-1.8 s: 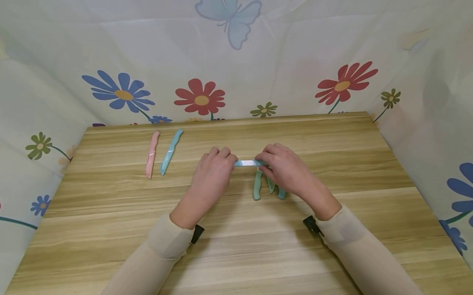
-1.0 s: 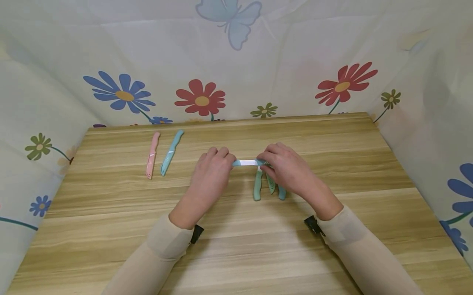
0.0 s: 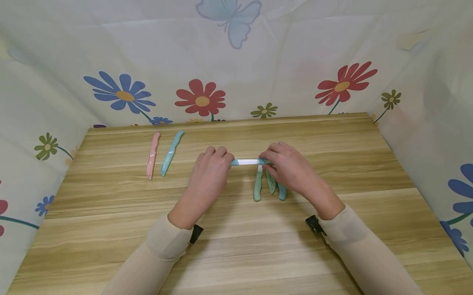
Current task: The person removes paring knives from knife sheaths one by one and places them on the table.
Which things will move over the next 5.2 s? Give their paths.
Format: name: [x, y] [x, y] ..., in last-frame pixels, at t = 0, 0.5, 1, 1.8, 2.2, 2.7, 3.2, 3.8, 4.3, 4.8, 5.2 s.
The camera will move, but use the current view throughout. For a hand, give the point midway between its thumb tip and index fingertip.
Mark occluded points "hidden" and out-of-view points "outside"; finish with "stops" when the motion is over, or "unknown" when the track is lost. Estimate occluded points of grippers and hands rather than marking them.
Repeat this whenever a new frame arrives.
blue paring knife with white blade: [236, 162] [234, 161] [232, 159] [227, 158] [226, 157] [228, 161] [231, 167] [233, 171] stops
blue knife sheath: [267, 161] [267, 160] [268, 158] [268, 159] [266, 159] [256, 162] [250, 172] [247, 188] stops
left hand: [225, 164] [222, 162] [221, 160] [217, 159] [216, 161] [221, 165] [224, 170] [224, 177] stops
right hand: [256, 163] [258, 162] [260, 160] [261, 160] [256, 158] [247, 160] [242, 165] [240, 173] stops

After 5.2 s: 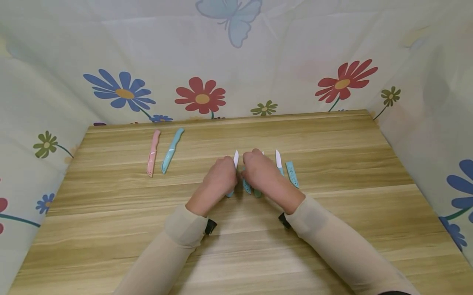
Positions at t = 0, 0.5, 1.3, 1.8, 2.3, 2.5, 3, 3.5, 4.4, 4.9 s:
blue paring knife with white blade: [174, 146] [174, 146] [174, 146] [174, 146] [174, 146] [174, 146] hidden hidden [191, 156] [195, 158]
blue knife sheath: [167, 161] [167, 161] [167, 161] hidden hidden hidden hidden hidden [191, 166] [196, 163]
left hand: [228, 175] [227, 169] [216, 158] [197, 146] [182, 138] [178, 135] [178, 133] [177, 132] [180, 143] [182, 144]
right hand: [241, 170] [241, 167] [243, 164] [240, 164] [234, 164] [229, 166] [227, 167] [225, 167] [206, 173] [200, 174]

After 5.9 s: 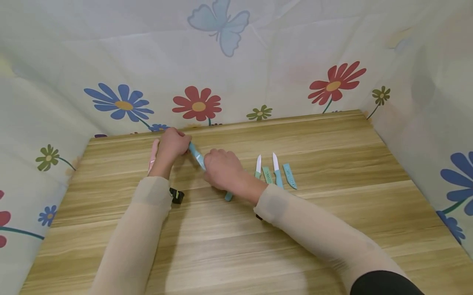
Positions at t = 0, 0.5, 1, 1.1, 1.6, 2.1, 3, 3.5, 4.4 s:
blue paring knife with white blade: [196, 153] [203, 151] [214, 152] [217, 152] [226, 153] [231, 154] [237, 155] stops
blue knife sheath: [202, 165] [213, 162] [228, 158] [231, 158] [242, 155] [247, 153] [252, 154] stops
left hand: [184, 139] [189, 134] [195, 139] [197, 140] [202, 145] [207, 149] [213, 154] [219, 151] [229, 157]
right hand: [206, 172] [216, 169] [230, 165] [233, 163] [243, 158] [249, 154] stops

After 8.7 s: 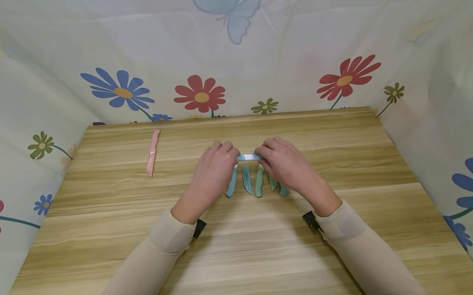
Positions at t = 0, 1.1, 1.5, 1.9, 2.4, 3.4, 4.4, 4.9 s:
blue paring knife with white blade: [242, 157] [240, 156] [240, 155] [239, 155] [238, 156] [237, 155] [230, 151] [221, 152]
blue knife sheath: [259, 157] [261, 155] [262, 154] stops
left hand: [232, 160] [228, 158] [228, 158] [228, 157] [228, 157] [226, 156] [220, 154] [212, 155]
right hand: [252, 158] [254, 157] [255, 156] [255, 156] [256, 155] stops

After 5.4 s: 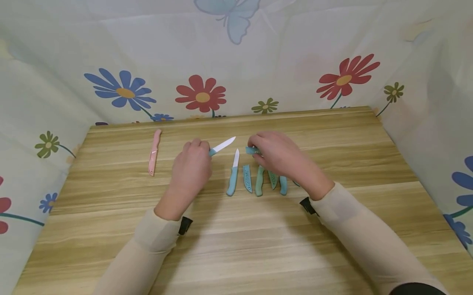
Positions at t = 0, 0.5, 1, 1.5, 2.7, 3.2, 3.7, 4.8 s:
blue paring knife with white blade: [212, 152] [205, 157] [206, 165] [209, 169] [210, 172] stops
blue knife sheath: [254, 151] [236, 150] [227, 168] [221, 182] [221, 185] [221, 185] [222, 185] hidden
left hand: [203, 155] [200, 160] [201, 168] [201, 173] [202, 176] [200, 165] [189, 152] [159, 137]
right hand: [247, 153] [229, 150] [220, 159] [216, 171] [215, 169] [216, 163] [215, 163] [203, 170]

